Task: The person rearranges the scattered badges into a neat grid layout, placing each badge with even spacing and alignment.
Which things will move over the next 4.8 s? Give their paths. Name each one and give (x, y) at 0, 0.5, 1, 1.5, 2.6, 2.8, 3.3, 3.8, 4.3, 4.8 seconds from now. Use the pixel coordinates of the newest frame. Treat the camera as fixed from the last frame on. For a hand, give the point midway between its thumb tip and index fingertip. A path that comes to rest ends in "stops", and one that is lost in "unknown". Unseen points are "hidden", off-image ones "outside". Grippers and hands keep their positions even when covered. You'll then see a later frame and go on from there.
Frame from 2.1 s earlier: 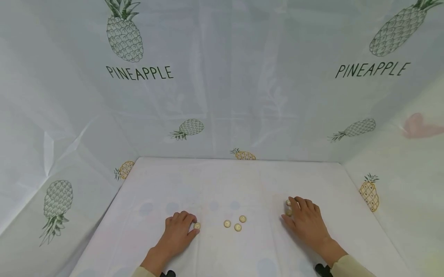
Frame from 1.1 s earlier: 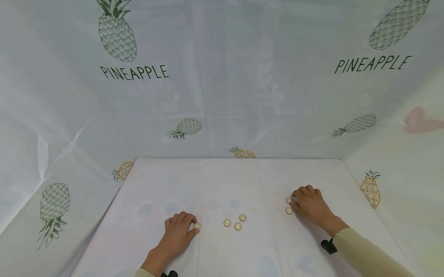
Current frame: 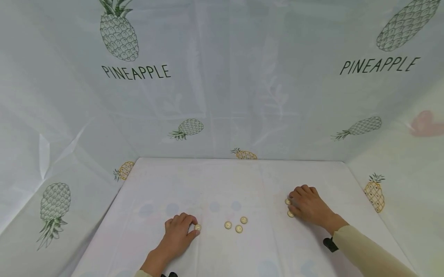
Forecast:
round gold badge: (288, 202) (287, 202) (282, 195) (270, 184) (257, 180) stops
right hand: (294, 205) (292, 206) (287, 197) (275, 186) (262, 183) stops

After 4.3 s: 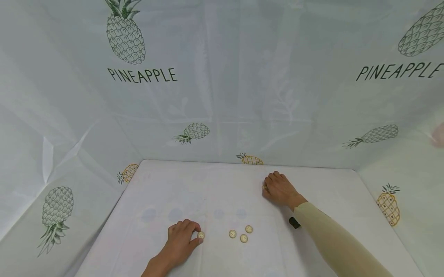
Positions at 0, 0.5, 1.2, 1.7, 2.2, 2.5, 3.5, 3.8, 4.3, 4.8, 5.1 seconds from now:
round gold badge: (299, 224) (299, 224) (299, 224) (299, 224) (297, 224) (297, 224) (294, 224) (294, 224) (293, 224) (292, 221) (291, 216)
right hand: (270, 190) (270, 188) (284, 202) (305, 217) (304, 226) (302, 228) (299, 228) (298, 228) (299, 229) (299, 223) (298, 218)

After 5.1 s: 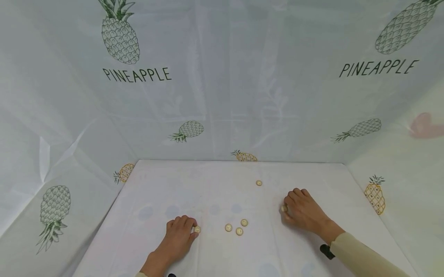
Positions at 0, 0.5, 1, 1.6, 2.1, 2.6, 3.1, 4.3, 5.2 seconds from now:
round gold badge: (284, 209) (276, 199) (263, 187) (249, 182) stops
right hand: (290, 210) (282, 201) (269, 189) (253, 184) (249, 185) (250, 185) (249, 185) (274, 190) (306, 215)

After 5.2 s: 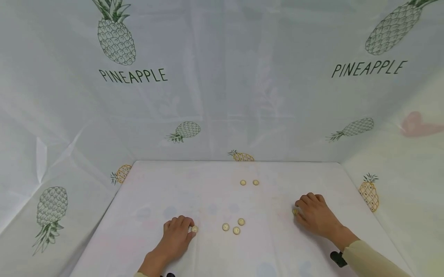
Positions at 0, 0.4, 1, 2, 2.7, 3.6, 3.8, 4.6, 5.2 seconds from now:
round gold badge: (296, 212) (295, 210) (291, 210) (284, 208) (284, 209) (283, 207) (282, 205) (266, 190) (243, 183)
right hand: (301, 213) (301, 214) (298, 214) (290, 212) (290, 212) (290, 210) (289, 207) (272, 192) (248, 186)

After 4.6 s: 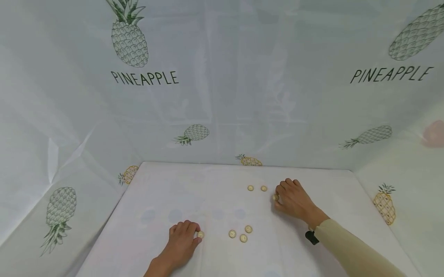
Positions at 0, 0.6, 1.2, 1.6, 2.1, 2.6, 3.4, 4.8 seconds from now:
round gold badge: (275, 197) (251, 188) (237, 185) stops
right hand: (281, 199) (256, 192) (241, 188) (239, 190) (239, 190) (238, 191) (240, 188) (334, 222)

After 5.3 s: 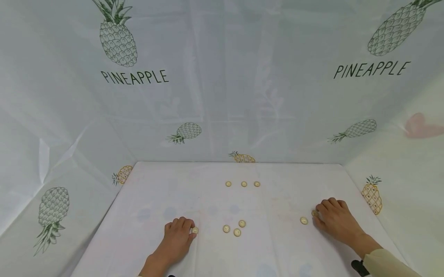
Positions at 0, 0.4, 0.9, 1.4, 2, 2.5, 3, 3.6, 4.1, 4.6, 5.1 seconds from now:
round gold badge: (315, 213) (314, 212) (312, 212) (312, 212) (311, 212) (311, 211) (311, 211) (310, 207) (302, 202) (288, 198) (272, 193)
right hand: (320, 216) (319, 216) (317, 216) (318, 215) (317, 217) (316, 216) (317, 215) (315, 209) (307, 205) (294, 201) (276, 195)

